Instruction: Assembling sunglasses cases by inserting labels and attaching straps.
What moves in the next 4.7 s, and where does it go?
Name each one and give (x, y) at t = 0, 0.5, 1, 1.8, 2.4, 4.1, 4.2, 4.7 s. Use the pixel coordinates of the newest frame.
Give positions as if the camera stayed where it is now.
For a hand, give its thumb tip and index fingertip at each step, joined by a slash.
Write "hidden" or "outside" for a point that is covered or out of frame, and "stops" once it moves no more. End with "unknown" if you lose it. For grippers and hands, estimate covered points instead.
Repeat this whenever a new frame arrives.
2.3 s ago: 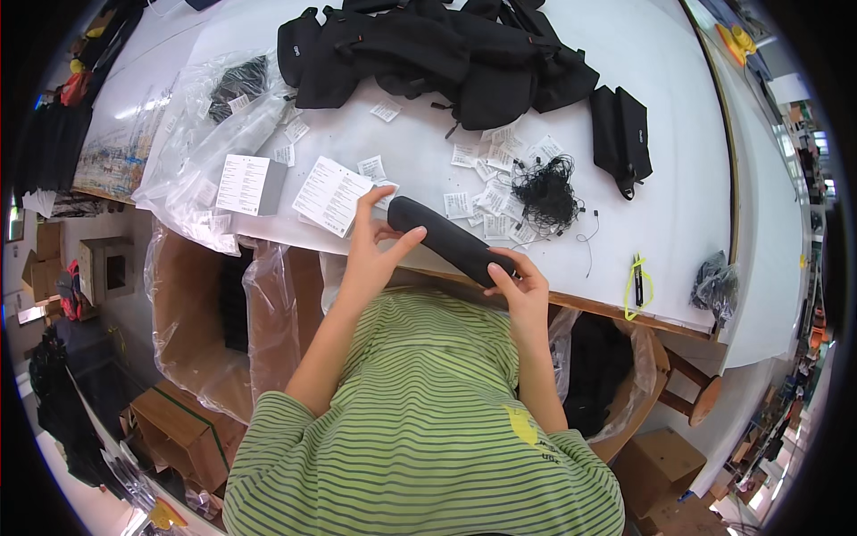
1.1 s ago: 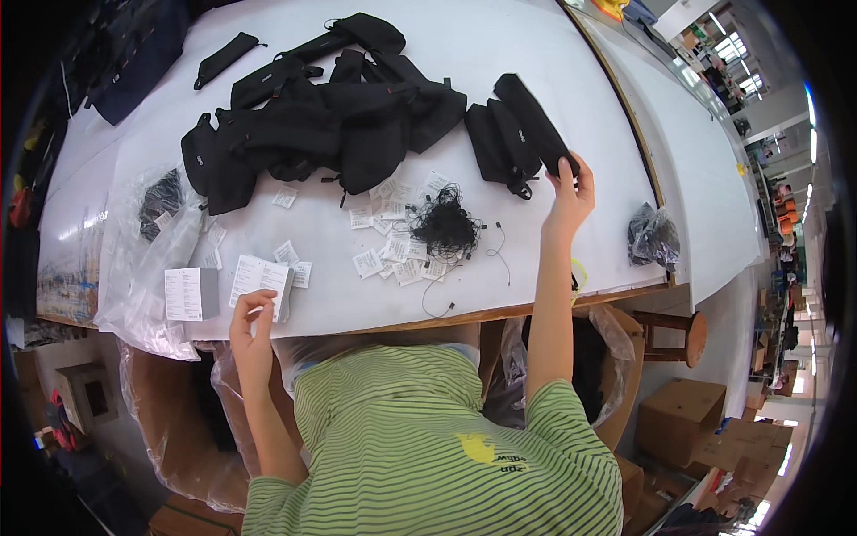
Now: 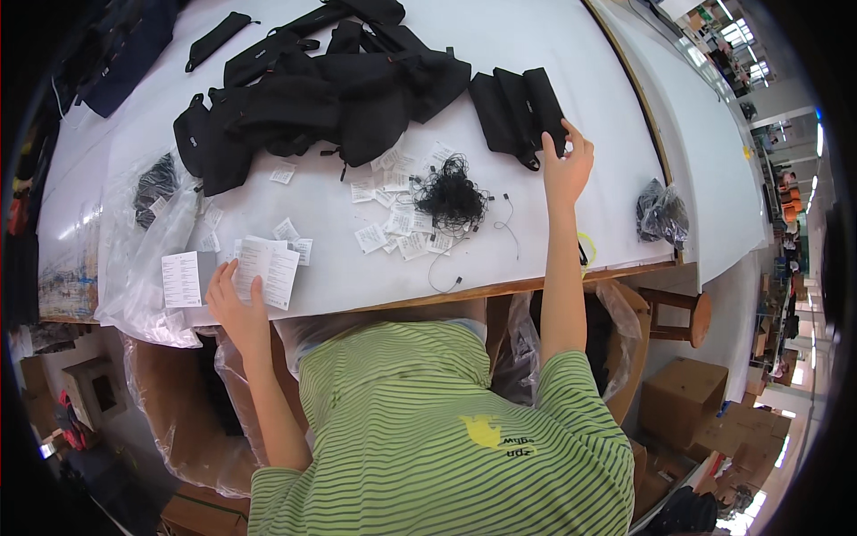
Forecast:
black zippered case: (545, 110) (562, 124) stops
black zippered case: (289, 105) (289, 105) (289, 105) (289, 105) (289, 105) (289, 105) (289, 102) (302, 142)
folded printed hang tag: (266, 272) (255, 269) (302, 299) (371, 313) (376, 317) (392, 298) (392, 300) (377, 300)
black tag string: (506, 225) (506, 225) (497, 217) (502, 217) (407, 286) hidden hidden hidden
left hand: (260, 279)/(230, 260) (239, 272)/(229, 272) (281, 306)/(281, 285) (400, 327)/(375, 289) (387, 315)/(384, 292) (279, 150)/(271, 128) (256, 143)/(243, 116) (279, 188)/(261, 181)
right hand: (551, 134)/(559, 128) (509, 256)/(519, 254) (479, 256)/(483, 246) (507, 231)/(511, 231) (412, 311)/(419, 299) (409, 315)/(412, 313) (407, 317)/(410, 315) (393, 312)/(394, 310)

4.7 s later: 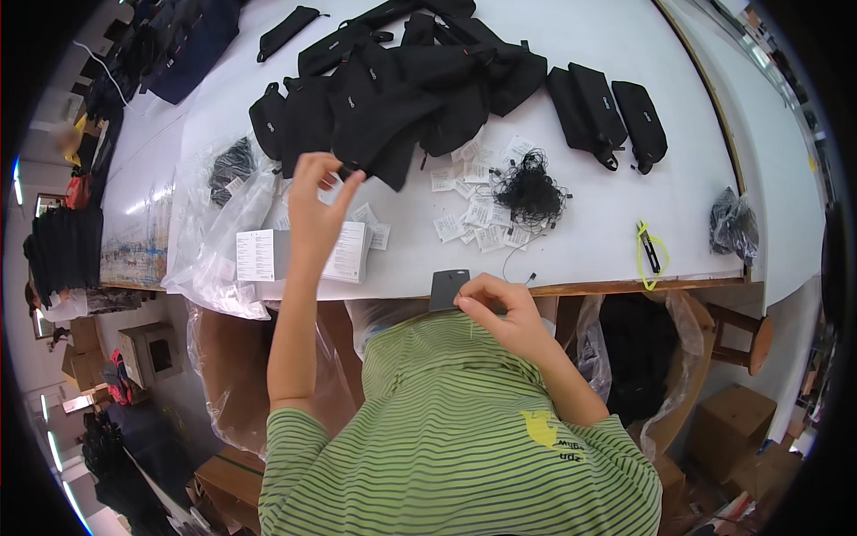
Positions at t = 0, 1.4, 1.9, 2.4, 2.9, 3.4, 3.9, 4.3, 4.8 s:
black zippered case: (379, 131) (420, 232) (411, 233) (401, 238) (414, 238) (408, 238) (416, 241) stops
folded printed hang tag: (449, 289) (447, 295) (445, 314) (438, 304) hidden hidden hidden hidden (457, 332)
black tag string: hidden hidden hidden (460, 294) (471, 291) (471, 303) stops
left hand: (357, 175)/(339, 168) (433, 290)/(432, 283) (413, 282)/(417, 282) (412, 285)/(413, 281) (460, 304)/(458, 300) (464, 306)/(460, 302) (465, 316)/(460, 313) (472, 318)/(464, 311) (467, 306)/(462, 304)
right hand: (463, 302)/(464, 300) (452, 302)/(450, 291) (473, 302)/(471, 293) (493, 291)/(488, 284) (483, 281)/(477, 270) (477, 297)/(474, 278) (467, 310)/(464, 293) (473, 314)/(463, 296) (474, 300)/(465, 285)

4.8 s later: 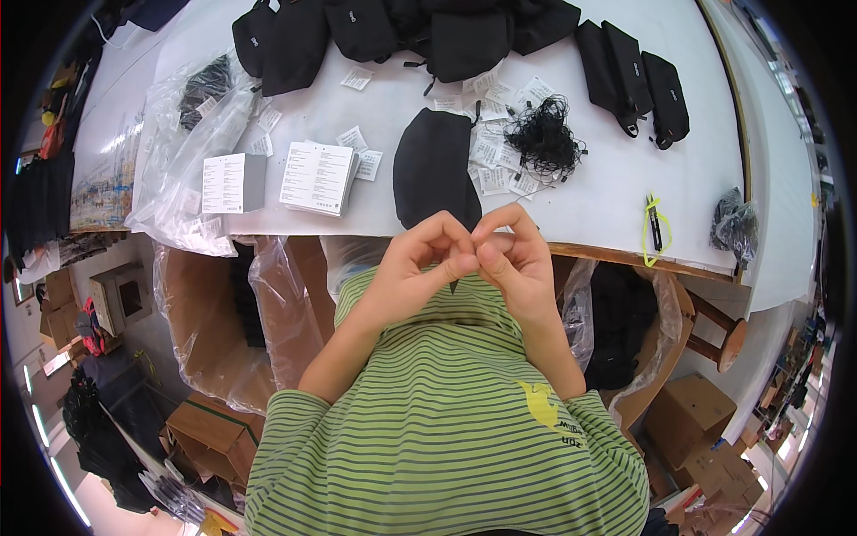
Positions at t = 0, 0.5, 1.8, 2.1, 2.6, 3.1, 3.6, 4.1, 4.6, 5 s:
black zippered case: (435, 167) (434, 169) (440, 206) (439, 204) (437, 212) (439, 210) (436, 210) (434, 210) (431, 209) (426, 211)
folded printed hang tag: (454, 284) (449, 286) (546, 237) hidden hidden hidden (550, 243) stops
left hand: (473, 256)/(466, 253) (476, 257)/(470, 253) (419, 227)/(431, 213) (426, 239)/(448, 217) (435, 245)/(465, 221) (415, 234)/(430, 215) (414, 230)/(423, 217) (408, 228)/(418, 215) (407, 228)/(419, 210) (403, 231)/(414, 217)
right hand: (486, 251)/(476, 233) (495, 239)/(479, 227) (565, 228)/(568, 214) (500, 222)/(494, 200) (495, 220)/(491, 204) (493, 224)/(489, 209) (488, 229)/(483, 213) (483, 231)/(479, 215) (479, 232)/(475, 216) (474, 237)/(472, 221)

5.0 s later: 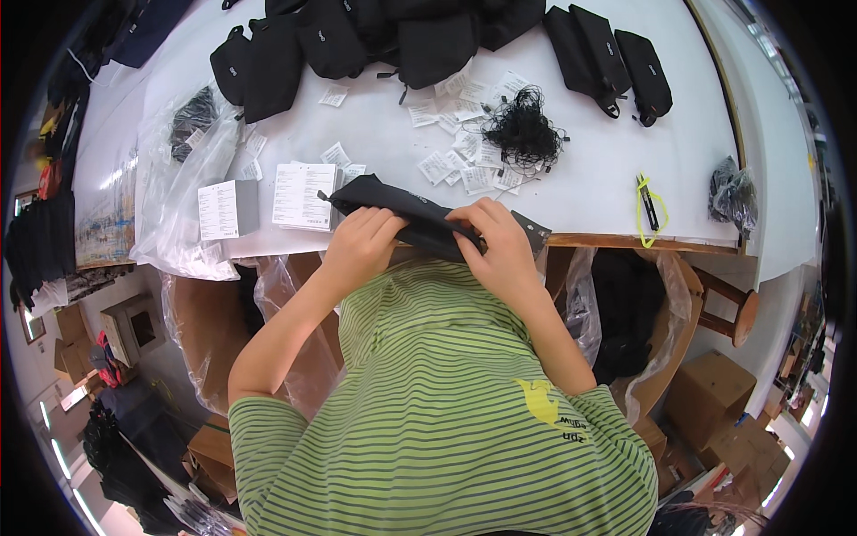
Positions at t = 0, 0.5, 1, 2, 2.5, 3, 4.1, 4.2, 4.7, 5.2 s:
black zippered case: (412, 217) (414, 226) (415, 211) (413, 199) (435, 211) (452, 256) (470, 272) (466, 272) (461, 277) (462, 281)
folded printed hang tag: (533, 233) (533, 233) (515, 244) (578, 201) (634, 162) (577, 166) (467, 242) (464, 241) hidden hidden
black tag string: hidden hidden (496, 213) (534, 187) (568, 189) (568, 223) hidden hidden hidden hidden
left hand: (393, 239)/(402, 224) (408, 261)/(433, 238) (401, 233)/(399, 219) (401, 220)/(397, 206) (418, 237)/(414, 222) (436, 278)/(433, 265) (445, 288)/(448, 272) (445, 288)/(448, 270) (444, 302)/(446, 285) (454, 294)/(467, 276)
right hand: (462, 237)/(458, 222) (466, 222)/(463, 208) (506, 274)/(511, 219) (565, 218)/(565, 194) (635, 165)/(629, 170) (586, 158)/(567, 178) (481, 246)/(507, 248) (479, 246)/(507, 251) (468, 287)/(484, 272) (489, 308)/(498, 278)

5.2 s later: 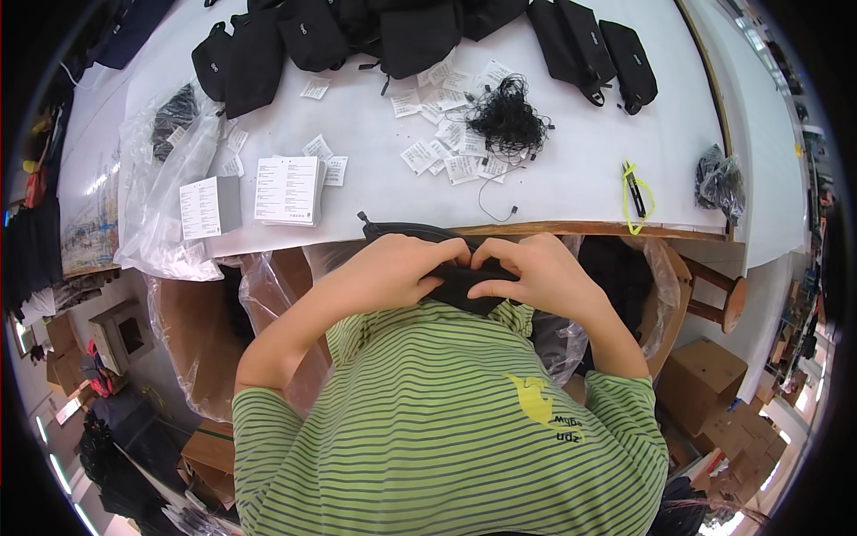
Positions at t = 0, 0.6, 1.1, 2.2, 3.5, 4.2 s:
black zippered case: (449, 271) (442, 263) (452, 264) (363, 191) (414, 227) (368, 211)
small white sachet: (418, 157) (418, 157) (450, 233) hidden hidden hidden
left hand: (441, 285)/(454, 266) (430, 167)/(414, 151) (436, 234)/(439, 211) (370, 209)/(362, 174) (413, 205)/(426, 195) (360, 169)/(377, 187)
right hand: (477, 297)/(485, 266) (482, 300)/(498, 274) (490, 291)/(503, 270) (475, 217)/(470, 216) (462, 219)/(466, 207) (422, 301)/(419, 289)

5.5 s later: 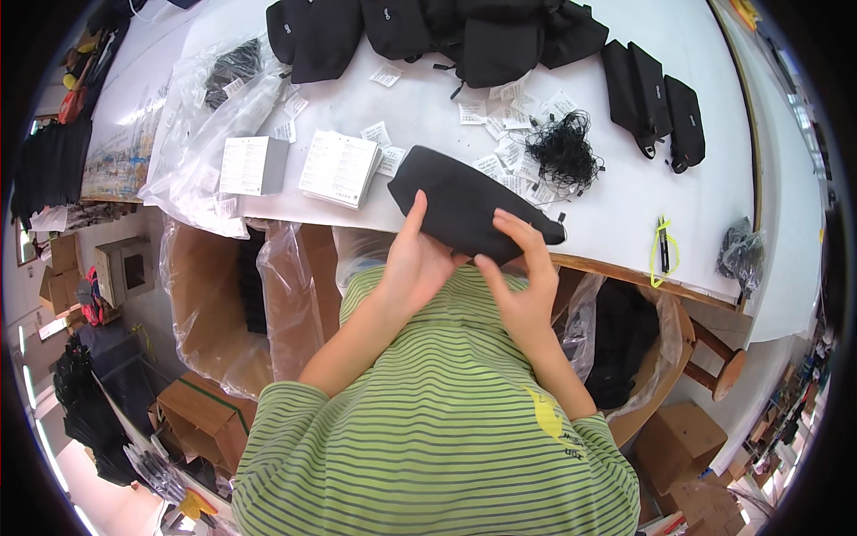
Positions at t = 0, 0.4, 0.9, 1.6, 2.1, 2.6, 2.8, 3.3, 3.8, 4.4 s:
black zippered case: (684, 122) (684, 122) (684, 122) (684, 122) (684, 122) (680, 104) (682, 104) (672, 101) (677, 107) (677, 107)
black zippered case: (469, 205) (461, 225) (470, 233) (745, 137) (719, 157) (723, 163) (723, 163) (723, 163) (719, 159) (696, 125)
black zippered case: (649, 92) (649, 92) (649, 92) (649, 92) (649, 92) (652, 85) (662, 86) (660, 77) (668, 82) (668, 82)
black zippered case: (621, 87) (621, 87) (621, 87) (621, 87) (621, 87) (624, 66) (639, 63) (644, 60) (649, 65) (649, 65)
left hand: (417, 189)/(460, 191) (412, 208)/(406, 186) (427, 219)/(419, 215) (402, 198)/(414, 206) (605, 111)/(603, 99) (651, 102)/(638, 86) (667, 108)/(651, 87) (669, 112)/(678, 90) (676, 126)/(681, 102) (673, 112)/(676, 80)
right hand: (482, 262)/(494, 226) (509, 256)/(513, 231) (523, 254)/(527, 240) (746, 190)/(742, 185) (713, 174)/(718, 180) (662, 124)/(683, 124) (663, 122)/(684, 119) (677, 123)/(675, 111) (704, 169)/(723, 157) (699, 121)/(689, 112)

